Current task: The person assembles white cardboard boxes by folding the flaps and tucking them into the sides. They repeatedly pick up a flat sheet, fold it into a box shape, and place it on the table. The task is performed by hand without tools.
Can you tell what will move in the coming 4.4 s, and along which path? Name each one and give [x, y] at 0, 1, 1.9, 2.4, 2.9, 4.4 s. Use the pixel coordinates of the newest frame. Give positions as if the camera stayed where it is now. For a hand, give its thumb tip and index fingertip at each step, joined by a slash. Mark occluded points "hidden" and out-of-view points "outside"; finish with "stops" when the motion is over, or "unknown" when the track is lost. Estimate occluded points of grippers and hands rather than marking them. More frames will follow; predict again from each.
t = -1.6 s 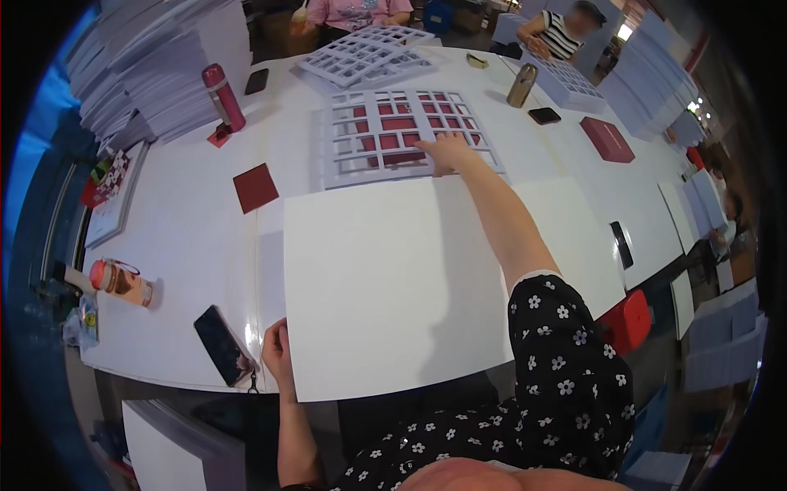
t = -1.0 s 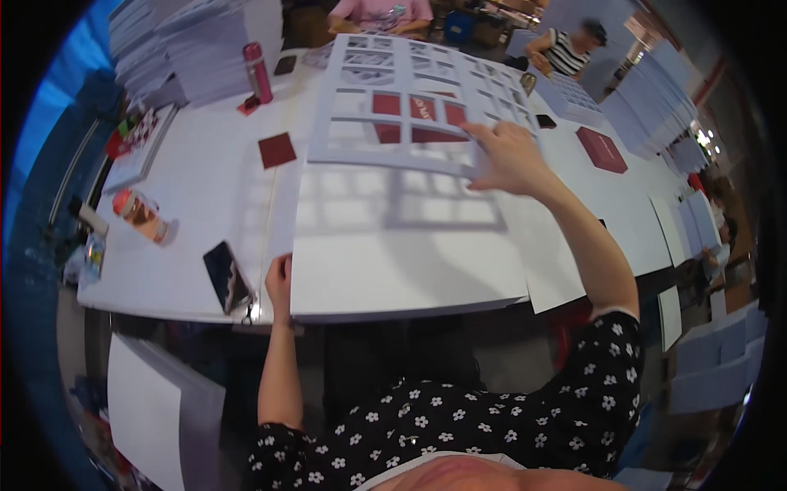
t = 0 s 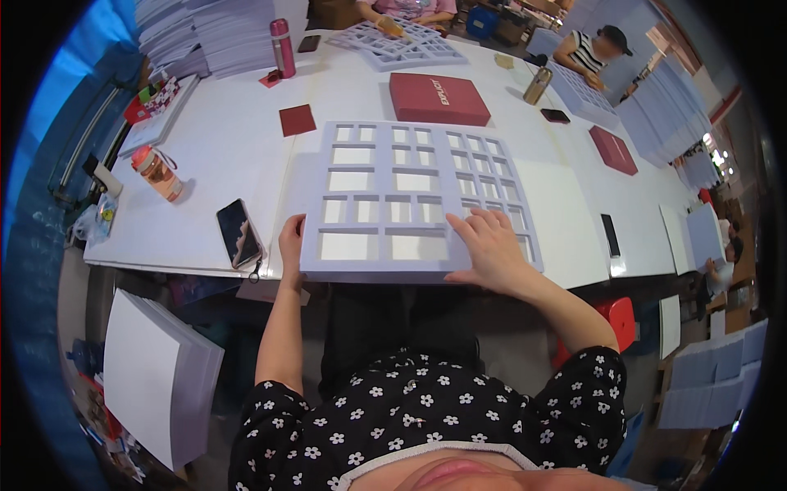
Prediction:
large white cardboard sheet: [557, 218] [557, 218] [557, 218] [557, 218] [559, 218] [432, 167]
left hand: [307, 222]/[308, 218] [286, 260]/[273, 235] [286, 263]/[278, 248] [273, 257]/[267, 240] [254, 256]/[255, 243] [291, 204]/[288, 183]
right hand: [453, 275]/[453, 217] [496, 272]/[518, 246] [504, 273]/[519, 253] [521, 275]/[544, 263] [553, 279]/[558, 281] [531, 232]/[532, 222]

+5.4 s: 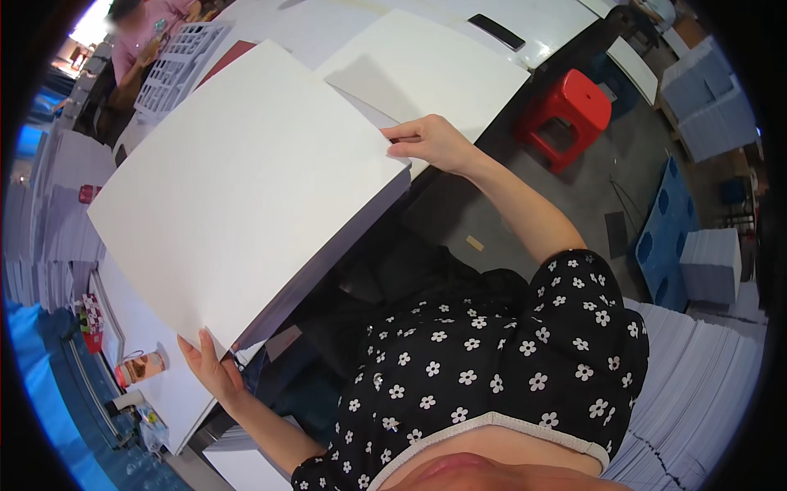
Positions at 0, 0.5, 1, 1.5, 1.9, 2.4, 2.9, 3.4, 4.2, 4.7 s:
large white cardboard sheet: [246, 184] [238, 192] [237, 213] [236, 218] [240, 226] [229, 235] [252, 212] [273, 196] stops
left hand: [200, 332]/[185, 316] [204, 329]/[188, 314] [207, 326]/[194, 312] [211, 322]/[201, 310] [213, 323]/[197, 309] [219, 322]/[205, 304] [224, 325]/[211, 308] [220, 327]/[204, 308] stops
right hand: [394, 152]/[381, 135] [396, 161]/[387, 123] [399, 211]/[373, 178] [340, 283]/[306, 257] [335, 279]/[303, 263] [338, 268]/[303, 259] [337, 284]/[303, 263] [369, 143]/[378, 124] [333, 125]/[343, 112] [337, 119]/[342, 114]

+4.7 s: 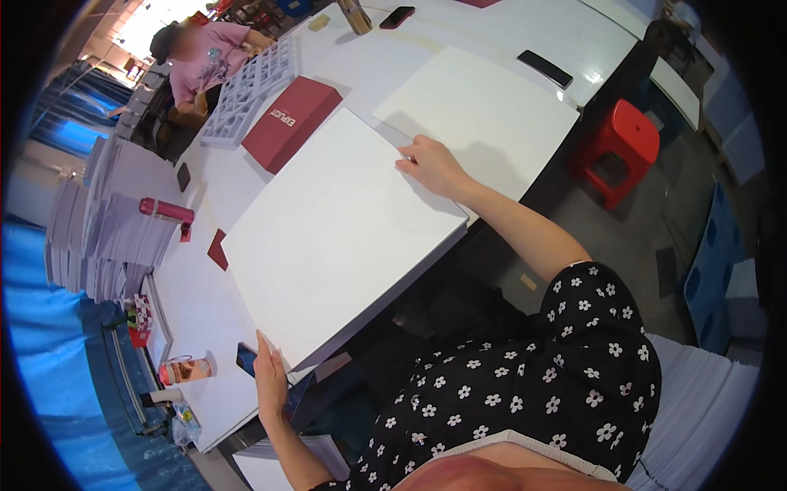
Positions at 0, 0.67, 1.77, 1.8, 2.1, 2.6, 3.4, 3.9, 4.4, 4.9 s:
large white cardboard sheet: [341, 233] [335, 231] [335, 233] [338, 228] [332, 236] [311, 270] [319, 249] [340, 238] [344, 234] [333, 234]
left hand: [274, 352]/[259, 330] [277, 350]/[260, 327] [283, 348]/[263, 327] [284, 344]/[263, 322] [296, 340]/[274, 322] [296, 343]/[274, 323] [287, 350]/[277, 333] [282, 353]/[279, 334] [277, 355]/[280, 340] [282, 358]/[288, 343]
right hand: [399, 165]/[403, 159] [369, 138]/[380, 134] [354, 113]/[360, 107] [358, 110]/[360, 103] [334, 143]/[335, 113] unknown

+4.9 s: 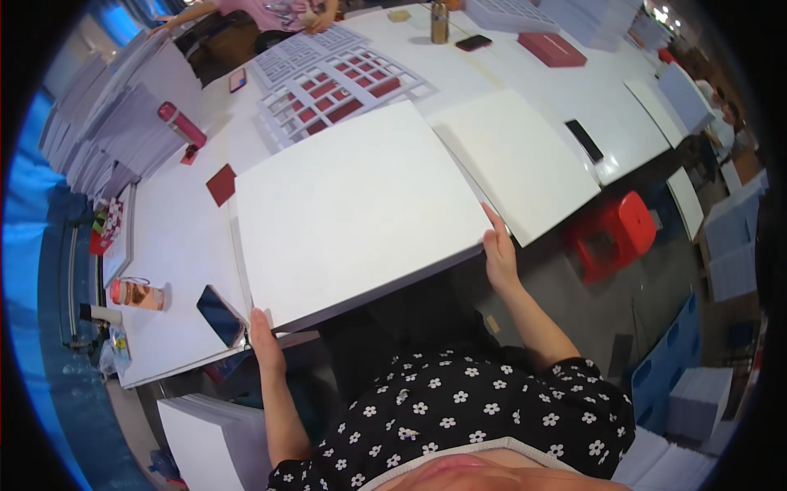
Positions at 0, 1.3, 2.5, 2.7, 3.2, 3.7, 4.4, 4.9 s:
lavender foam grid insert: [338, 92] [334, 95] [347, 221] [338, 206] [349, 203] [357, 210] [351, 202] [351, 202]
left hand: [251, 312]/[260, 300] [272, 285]/[266, 278] [275, 277]/[271, 270] [268, 275]/[267, 269] [253, 330]/[241, 307] [267, 325]/[248, 309] [236, 331]/[226, 314] [225, 331]/[218, 313]
right hand: [486, 230]/[483, 206] [389, 110]/[351, 85] [431, 286]/[392, 230] [405, 275]/[372, 223] [478, 238]/[493, 187] [480, 244]/[487, 220] [515, 230]/[532, 221] [512, 247]/[520, 239]

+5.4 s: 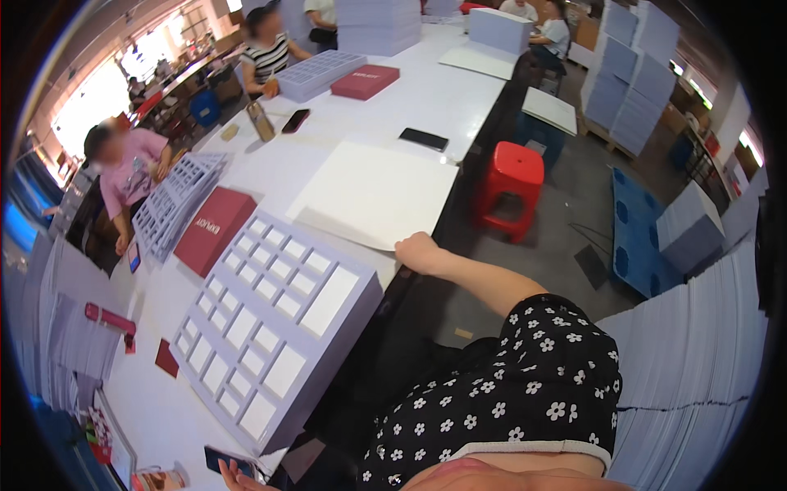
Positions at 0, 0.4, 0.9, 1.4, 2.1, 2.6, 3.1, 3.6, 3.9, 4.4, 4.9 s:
white cardboard sheet with yellow printed side: [375, 194] [377, 195] [384, 191] [388, 198] [347, 79] [423, 138] [557, 137] [537, 153] [489, 108] [222, 213] [209, 300]
left hand: [225, 474]/[214, 462] [234, 462]/[215, 450] [235, 463]/[216, 451] [232, 461]/[213, 443] [200, 460]/[203, 427] [179, 441]/[194, 401] [206, 449]/[209, 430] [207, 420]/[215, 405] [209, 429]/[215, 412] [182, 430]/[185, 407] [195, 456]/[180, 440]
right hand: [407, 261]/[408, 254] [405, 257]/[411, 255] [447, 229]/[448, 228] [450, 242]/[449, 241] [380, 199]/[373, 196] [366, 145]/[358, 147] [542, 180]/[541, 182] [589, 174]/[587, 169] [527, 136]/[524, 132] [324, 191]/[319, 188] [312, 240]/[301, 227]

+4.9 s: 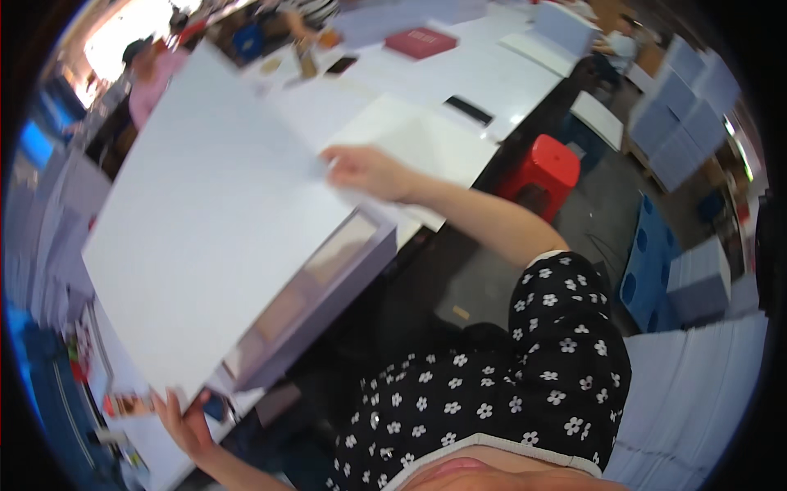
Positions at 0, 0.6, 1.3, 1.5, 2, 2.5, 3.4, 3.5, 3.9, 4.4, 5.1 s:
white cardboard sheet with yellow printed side: [209, 227] [238, 246] [250, 254] [254, 255] [254, 252] [247, 263] [245, 269] [248, 273] [249, 283] [269, 263] [269, 250]
left hand: [167, 392]/[155, 373] [178, 360]/[163, 345] [185, 357]/[172, 341] [186, 356]/[173, 341] [188, 355]/[175, 340] [191, 351]/[179, 338] [205, 345]/[193, 333] [203, 345]/[194, 332] [202, 347]/[193, 331] [208, 354]/[197, 340] [199, 358]/[189, 344]
right hand: [331, 180]/[322, 165] [370, 212]/[360, 194] [372, 223]/[360, 205] [372, 224]/[364, 209] [373, 221]/[363, 207] [373, 280]/[348, 247] [375, 288]/[341, 269] [375, 287]/[340, 269] [376, 282]/[341, 266] [376, 292]/[340, 268] [360, 235]/[357, 212]

